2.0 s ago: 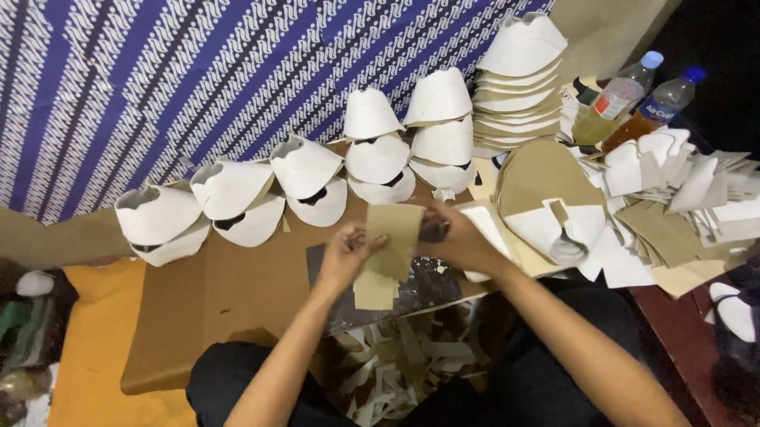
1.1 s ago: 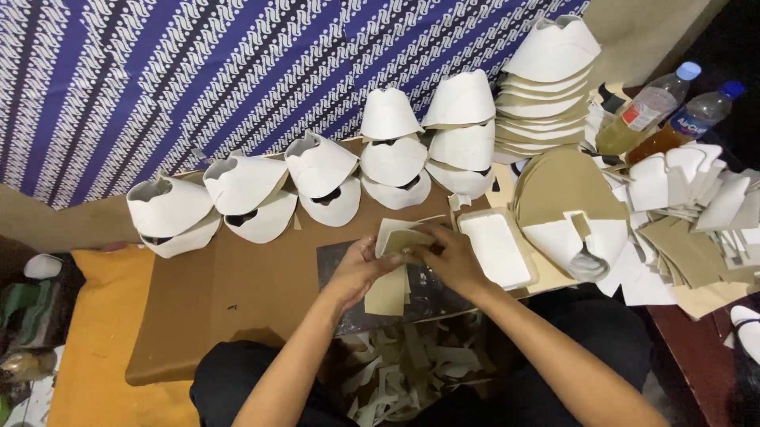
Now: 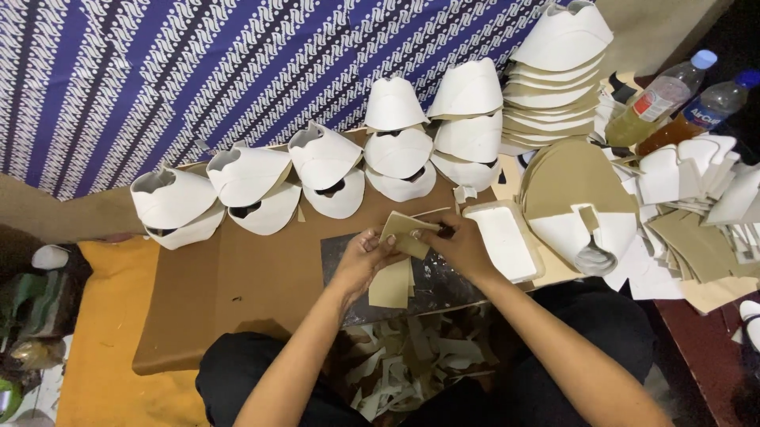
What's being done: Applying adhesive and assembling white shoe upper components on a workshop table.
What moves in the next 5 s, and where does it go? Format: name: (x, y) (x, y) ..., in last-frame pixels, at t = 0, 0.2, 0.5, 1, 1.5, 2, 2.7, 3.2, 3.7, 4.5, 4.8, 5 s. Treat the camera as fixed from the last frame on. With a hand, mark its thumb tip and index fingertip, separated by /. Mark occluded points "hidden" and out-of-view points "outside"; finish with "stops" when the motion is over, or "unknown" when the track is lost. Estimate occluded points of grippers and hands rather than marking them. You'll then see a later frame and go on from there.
small tan foldable applicator piece: (407, 234) (409, 235) (410, 235) (406, 237) (384, 252) (390, 244) (398, 234) (399, 242) (386, 248) (402, 220) (431, 206) (444, 207)
left hand: (395, 240)/(396, 233) (398, 243)/(396, 234) (391, 235)/(394, 234) (395, 246)/(393, 235) (385, 247)/(387, 237) (387, 231)/(396, 232) (392, 238)/(399, 231) (392, 241)/(394, 249) (381, 248)/(387, 249) (392, 226)/(396, 223) (391, 257)/(361, 248) (397, 264)/(369, 249)
right hand: (420, 236)/(422, 222) (412, 238)/(416, 221) (418, 236)/(420, 223) (417, 240)/(417, 226) (395, 262)/(381, 261) (402, 243)/(402, 233) (395, 236)/(411, 216) (401, 243)/(403, 237) (392, 254)/(389, 239) (391, 229)/(405, 218) (428, 219)/(440, 204) (440, 218)/(445, 204)

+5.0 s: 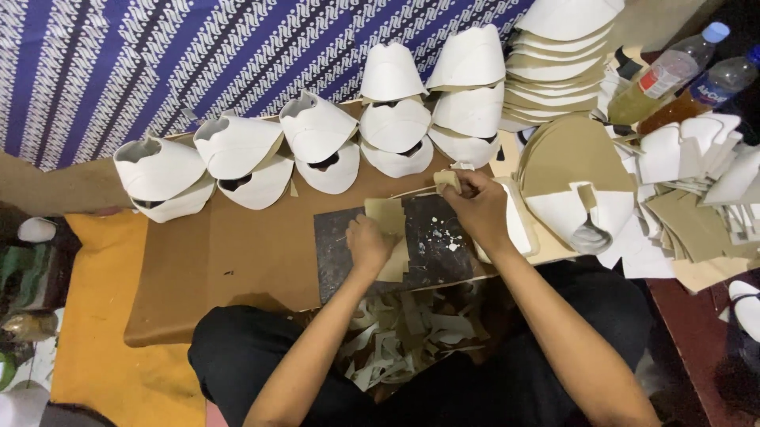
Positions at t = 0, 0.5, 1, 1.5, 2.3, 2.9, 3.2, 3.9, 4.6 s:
small tan foldable applicator piece: (448, 180) (478, 174) (463, 172) (475, 184) (457, 233) (510, 199) (539, 181) (484, 181) (443, 209)
stack of tan rectangular pieces: (388, 240) (354, 223) (304, 247) stops
white and tan shoe upper: (577, 187) (577, 187) (577, 187) (577, 187) (577, 191) (658, 153) (632, 67) (440, 195) (385, 206)
left hand: (397, 239)/(369, 223) (352, 216)/(339, 211) (299, 242)/(282, 239) (354, 190)/(346, 189) (581, 239)/(580, 239) (635, 142)/(653, 130) (616, 36)/(622, 22) (402, 253)/(343, 195) (369, 239)/(374, 207)
right hand: (443, 192)/(448, 177) (476, 184)/(483, 167) (463, 183)/(474, 167) (475, 200)/(484, 177) (456, 240)/(456, 226) (491, 223)/(496, 203) (536, 193)/(541, 173) (496, 178)/(476, 172) (444, 214)/(443, 213)

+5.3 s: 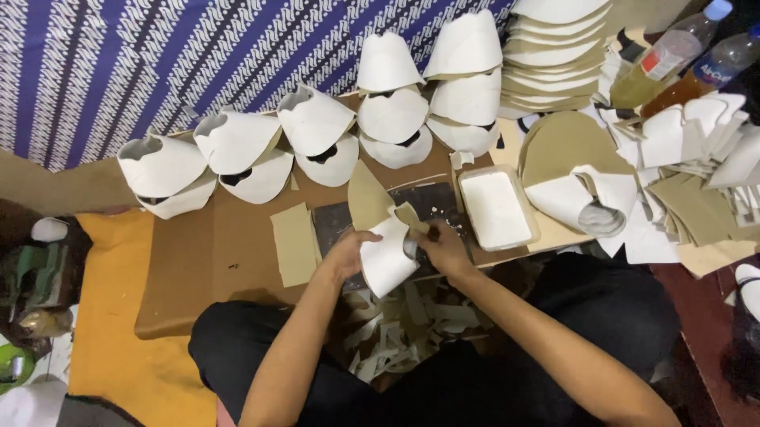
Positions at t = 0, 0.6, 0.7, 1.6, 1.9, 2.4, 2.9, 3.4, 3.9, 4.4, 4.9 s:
small tan foldable applicator piece: (417, 229) (403, 244) (403, 245) (408, 246) (419, 238) (480, 167) (492, 185) (502, 182) (522, 223) (402, 214) (392, 220)
white and tan shoe upper: (380, 235) (383, 221) (386, 221) (395, 222) (393, 217) (394, 219) (394, 220) (396, 222) (399, 218) stops
left hand: (378, 241)/(378, 225) (379, 215)/(347, 192) (382, 215)/(354, 200) (401, 200)/(412, 190) (402, 226)/(403, 199) (409, 259)/(401, 208) (410, 269)/(400, 207) (404, 263)/(399, 210) (404, 262)/(389, 201) stops
right hand: (412, 232)/(427, 223) (400, 247)/(411, 238) (401, 250)/(410, 240) (405, 250)/(416, 245) (415, 241)/(426, 233) (487, 173)/(481, 156) (494, 190)/(495, 183) (502, 186)/(505, 179) (523, 228)/(530, 222) (398, 218)/(406, 217) (389, 227)/(395, 225)

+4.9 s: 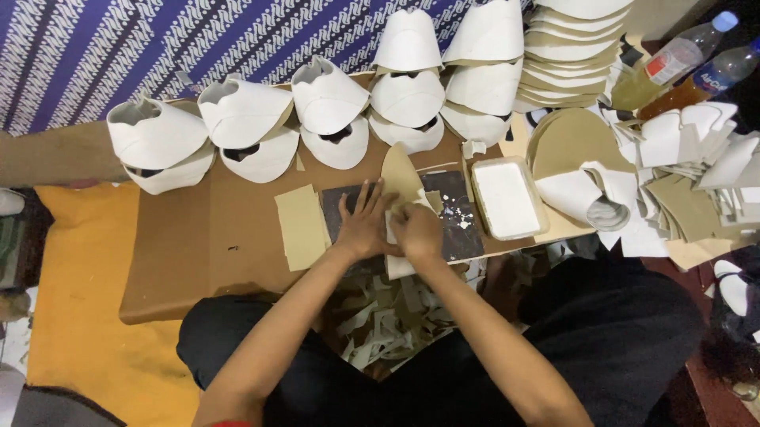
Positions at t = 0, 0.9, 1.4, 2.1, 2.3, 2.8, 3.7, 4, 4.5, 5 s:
small tan foldable applicator piece: (398, 213) (431, 218) (415, 206) (428, 239) (504, 187) (511, 194) (387, 222) (420, 263) (413, 276) (419, 236)
left hand: (406, 251)/(394, 195) (408, 255)/(390, 194) (407, 254)/(389, 193) (405, 257)/(395, 208) (404, 269)/(392, 206) stops
right hand: (395, 220)/(400, 218) (439, 221)/(427, 221) (419, 205)/(416, 209) (433, 241)/(426, 242) (502, 197)/(501, 186) (514, 198)/(516, 193) (394, 225)/(388, 228) (427, 262)/(423, 264) (419, 282)/(414, 275) (415, 236)/(415, 235)

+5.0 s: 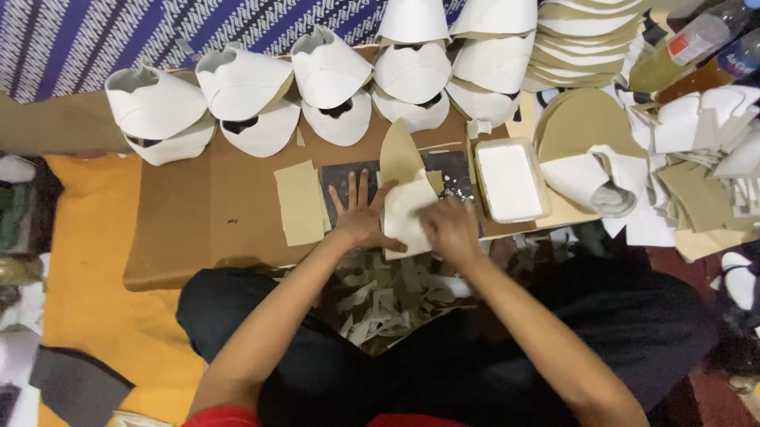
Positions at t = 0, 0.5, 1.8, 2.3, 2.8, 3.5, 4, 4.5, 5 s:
small tan foldable applicator piece: (424, 217) (415, 215) (423, 183) (419, 188) (424, 237) (421, 244) (435, 253) (435, 243) (432, 190)
right hand: (419, 217)/(420, 216) (418, 216)/(414, 220) (424, 182)/(428, 186) (416, 195)/(420, 191) (429, 236)/(421, 236) (433, 242)/(422, 241) (437, 251)/(437, 252) (437, 243)/(433, 245) (432, 193)/(437, 195)

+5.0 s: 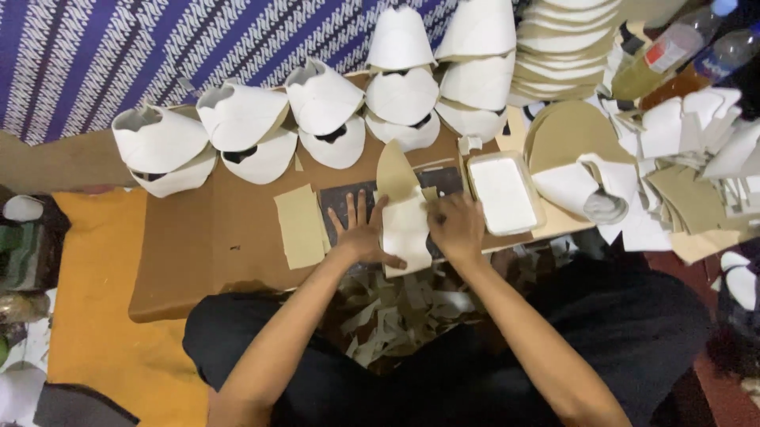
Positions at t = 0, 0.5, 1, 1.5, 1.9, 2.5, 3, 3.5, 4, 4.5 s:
small tan foldable applicator piece: (430, 209) (432, 199) (437, 254) (447, 210) (516, 181) (503, 186) (519, 202) (438, 183) (429, 202) (428, 196)
left hand: (407, 267)/(383, 196) (407, 275)/(383, 205) (411, 259)/(374, 247) (413, 210)/(392, 195) (408, 205)/(403, 186) (414, 204)/(401, 179) (410, 211)/(400, 185) (412, 209)/(407, 193) (405, 211)/(406, 189) (417, 228)/(416, 199)
right hand: (430, 212)/(435, 213) (429, 199)/(436, 197) (436, 259)/(436, 250) (448, 217)/(445, 208) (512, 191)/(523, 178) (504, 195)/(509, 189) (509, 206)/(511, 196) (446, 187)/(442, 178) (449, 203)/(432, 202) (428, 199)/(436, 199)

